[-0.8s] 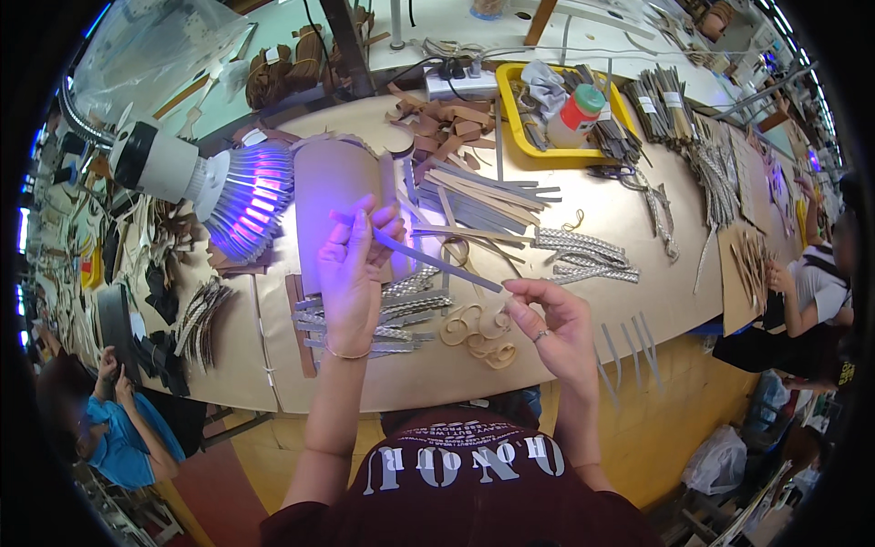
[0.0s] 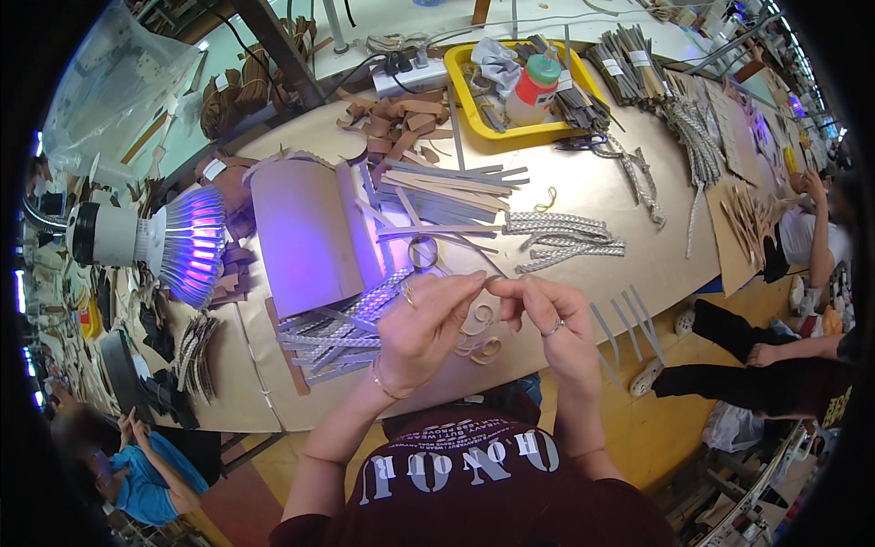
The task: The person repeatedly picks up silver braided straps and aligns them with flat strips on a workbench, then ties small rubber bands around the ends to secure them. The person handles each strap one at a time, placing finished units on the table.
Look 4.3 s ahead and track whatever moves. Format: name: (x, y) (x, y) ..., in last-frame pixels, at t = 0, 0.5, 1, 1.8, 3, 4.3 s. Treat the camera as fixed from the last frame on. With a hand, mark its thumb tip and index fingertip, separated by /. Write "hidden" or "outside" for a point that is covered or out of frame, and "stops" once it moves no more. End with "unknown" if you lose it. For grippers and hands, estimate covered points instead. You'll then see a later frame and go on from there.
flat gray strip: (491, 282) (495, 308) (496, 310) hidden (582, 293) (645, 304)
left hand: (467, 298)/(474, 276) (468, 321)/(485, 302) (472, 323)/(488, 306) (267, 317)/(270, 310) (487, 338)/(491, 331) (469, 342)/(464, 334)
right hand: (512, 295)/(496, 292) (515, 321)/(498, 317) (511, 318)/(498, 319) (514, 333)/(512, 330) (620, 269)/(599, 246) (643, 289)/(672, 280)

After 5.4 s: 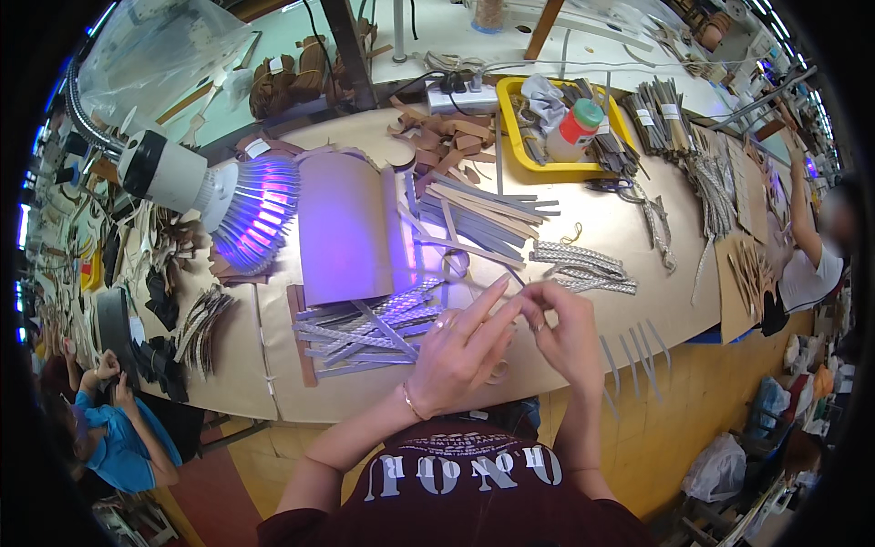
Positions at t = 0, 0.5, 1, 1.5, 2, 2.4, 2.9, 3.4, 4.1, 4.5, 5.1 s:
flat gray strip: (517, 279) (521, 321) (477, 308) (476, 309) (521, 328) (414, 341) (406, 312) (550, 303) (681, 325) (668, 323) (664, 326)
left hand: (502, 336)/(506, 309) (512, 343)/(515, 317) (493, 355)/(511, 337) (493, 356)/(509, 339) (509, 362)/(513, 342) (383, 305)/(391, 290) (375, 467)/(343, 399) (492, 344)/(503, 338) (580, 251)/(582, 217) (554, 217)/(552, 192) (512, 311)/(524, 290)
right hand: (521, 304)/(527, 298) (519, 329)/(529, 301) (524, 357)/(511, 350) (522, 359)/(512, 353) (523, 354)/(524, 345) (526, 341)/(527, 334) (459, 337)/(478, 334) (571, 334)/(587, 326) (660, 326)/(660, 338) (650, 327)/(656, 344) (654, 330)/(677, 327)

